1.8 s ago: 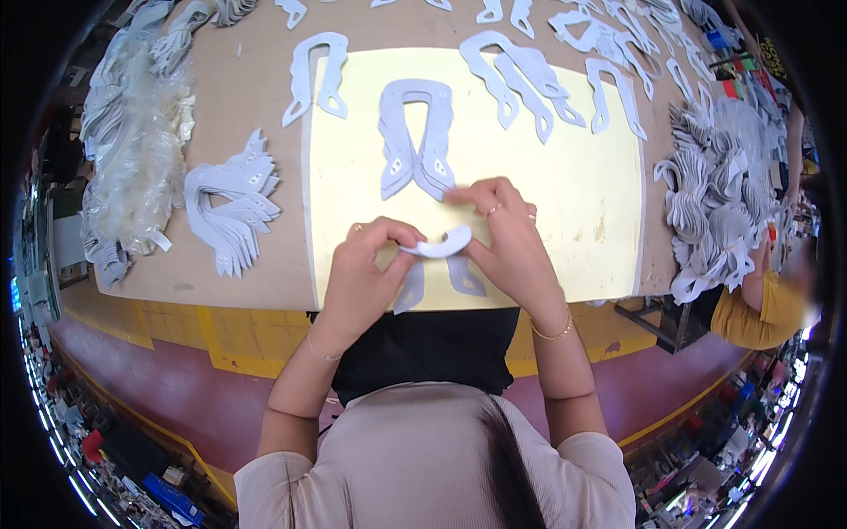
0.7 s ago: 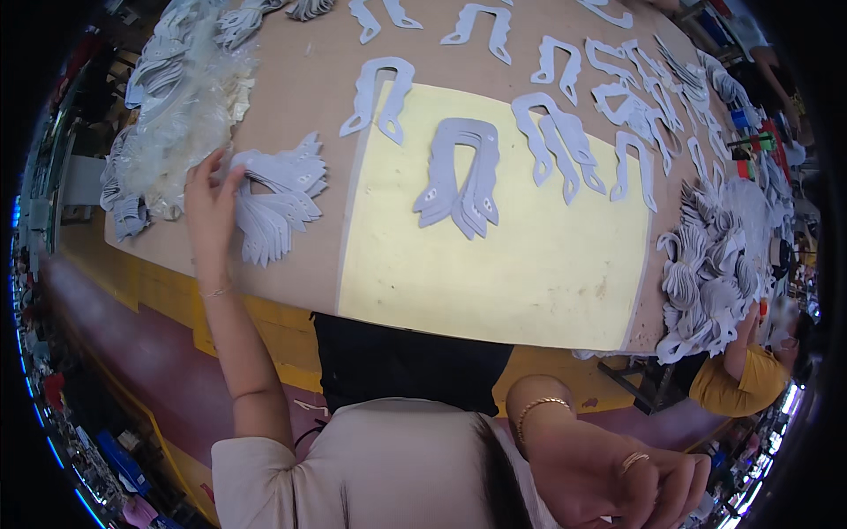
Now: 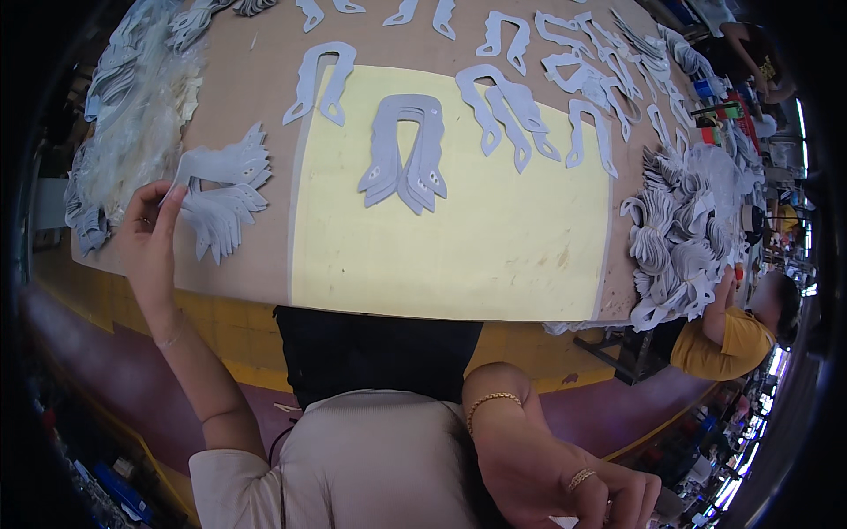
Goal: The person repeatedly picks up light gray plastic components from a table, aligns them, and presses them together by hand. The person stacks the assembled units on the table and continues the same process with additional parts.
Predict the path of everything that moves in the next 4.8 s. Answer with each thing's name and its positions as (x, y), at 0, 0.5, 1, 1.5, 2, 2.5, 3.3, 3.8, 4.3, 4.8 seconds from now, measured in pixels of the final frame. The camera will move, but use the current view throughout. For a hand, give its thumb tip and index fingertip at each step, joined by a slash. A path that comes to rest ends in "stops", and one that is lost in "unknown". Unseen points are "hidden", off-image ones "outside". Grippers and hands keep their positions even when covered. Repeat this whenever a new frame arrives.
light gray U-shaped piece: (188, 172) (419, 343) (398, 248) stops
left hand: (178, 190)/(175, 192) (415, 335)/(421, 320) (397, 234)/(400, 220) (359, 307)/(362, 291) (376, 301)/(377, 285) (376, 303)/(378, 282) (400, 338)/(419, 317) (396, 337)/(420, 316) stops
right hand: outside outside outside (461, 317)/(471, 306) (409, 295)/(415, 291) (446, 288)/(453, 280) (443, 305)/(447, 299) stops

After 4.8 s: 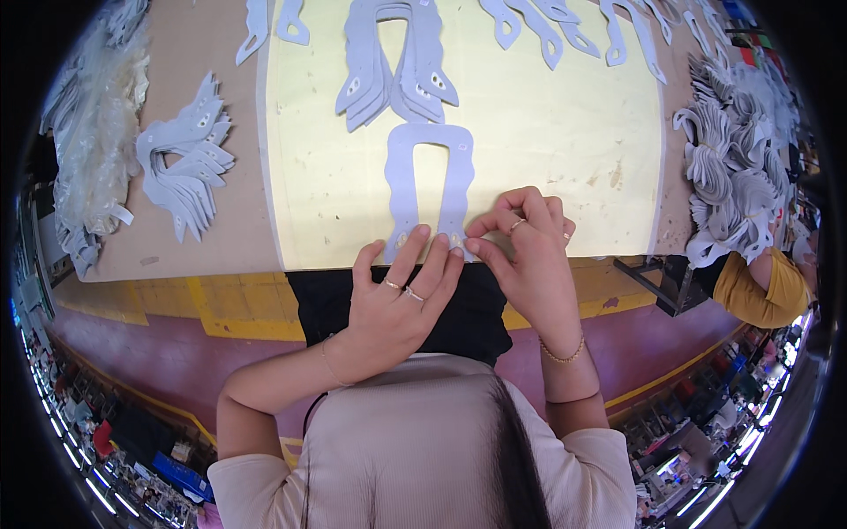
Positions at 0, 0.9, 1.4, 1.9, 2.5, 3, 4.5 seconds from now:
left hand: (424, 287)/(454, 255) (430, 233)/(419, 213) (431, 236)/(418, 215) (430, 233)/(422, 209) (327, 184)/(328, 159) (233, 191)/(285, 127) (393, 271)/(393, 249)
right hand: (472, 246)/(479, 232) (463, 254)/(475, 235) (461, 253)/(474, 236) (462, 252)/(474, 234) (471, 177)/(481, 147) (395, 253)/(359, 218) (428, 247)/(427, 234)

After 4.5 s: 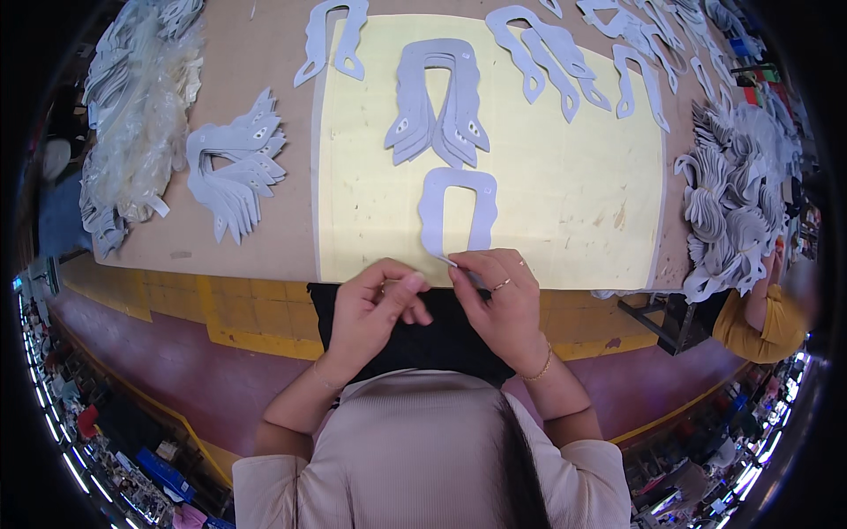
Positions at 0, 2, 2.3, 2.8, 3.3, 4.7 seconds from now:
light gray U-shaped piece: (431, 212) (450, 230) (445, 227) (442, 223) (445, 226) (439, 238)
left hand: (419, 292)/(420, 272) (431, 277)/(456, 284) (429, 279)/(450, 279) (425, 283)/(444, 280) (415, 258)/(444, 278) (435, 293)/(432, 291)
right hand: (452, 273)/(452, 261) (467, 280)/(466, 272) (471, 278)/(470, 270) (460, 259)/(450, 271) (453, 267)/(451, 267) (458, 296)/(462, 293)

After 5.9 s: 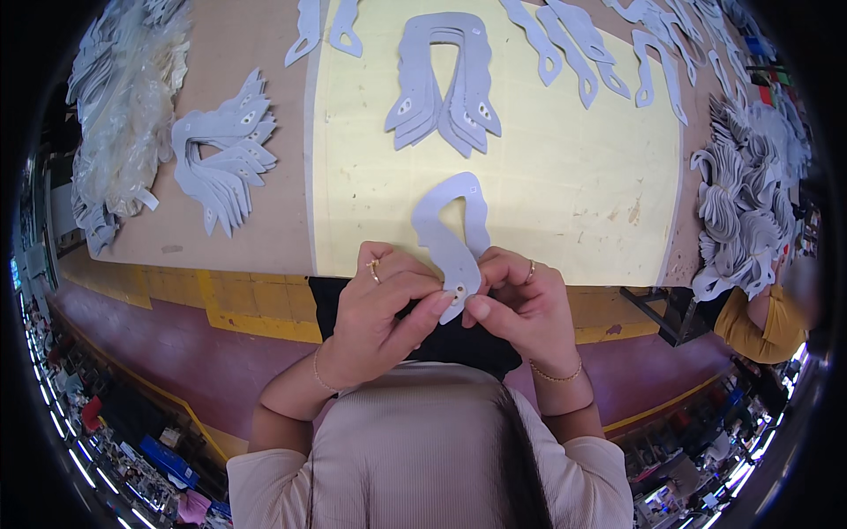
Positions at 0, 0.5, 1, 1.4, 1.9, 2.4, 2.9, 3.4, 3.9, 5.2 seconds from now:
left hand: (446, 300)/(441, 296) (444, 304)/(440, 295) (441, 313)/(443, 302) (440, 299)/(439, 293) (441, 303)/(443, 295) (449, 312)/(448, 303) (442, 310)/(439, 303) (446, 309)/(440, 301) (449, 312)/(441, 310) (446, 320)/(438, 317)

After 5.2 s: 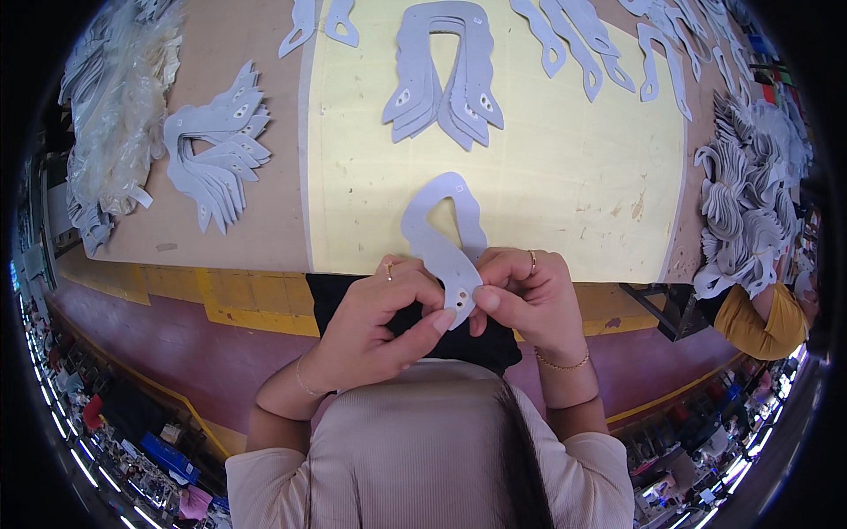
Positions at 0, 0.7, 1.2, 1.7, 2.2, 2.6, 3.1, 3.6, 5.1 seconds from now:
left hand: (446, 318)/(437, 316) (444, 309)/(446, 305) (444, 309)/(443, 303) (443, 303)/(446, 304) (441, 305)/(448, 303) (441, 305)/(451, 301) (439, 303)/(451, 298) (441, 308)/(451, 308) (454, 306)/(456, 297)

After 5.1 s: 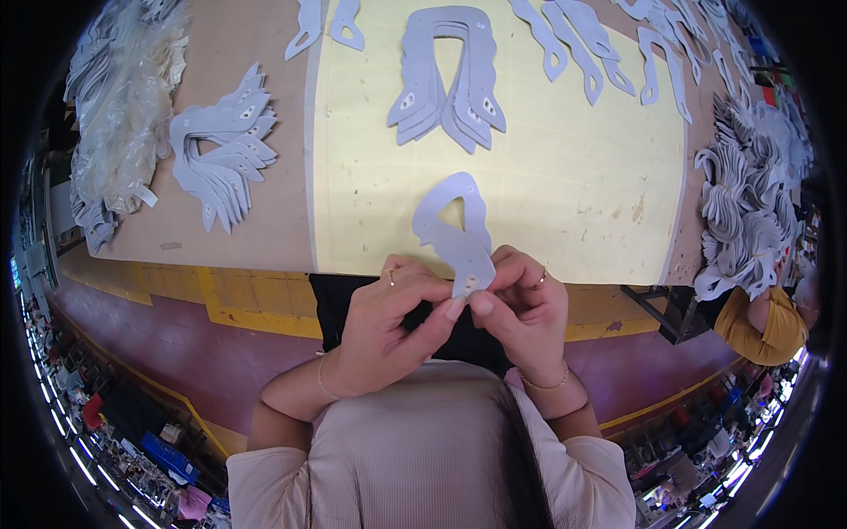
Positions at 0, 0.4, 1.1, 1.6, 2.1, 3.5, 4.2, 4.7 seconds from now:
light gray U-shaped piece: (445, 237) (425, 246) (419, 224) (420, 58) stops
light gray U-shaped piece: hidden hidden (184, 146) (184, 146) (197, 131) (426, 201) stops
left hand: (457, 307)/(459, 297) (420, 327)/(415, 324) (411, 225)/(404, 198) (270, 50)/(258, 33) (198, 141)/(188, 139) (397, 201)/(400, 176) stops
right hand: (468, 302)/(479, 291) (503, 260)/(515, 238) (472, 210)/(483, 199) (510, 66)/(515, 40) (521, 117)/(515, 106) (507, 190)/(506, 168) (514, 186)/(506, 169) (514, 186)/(506, 169)

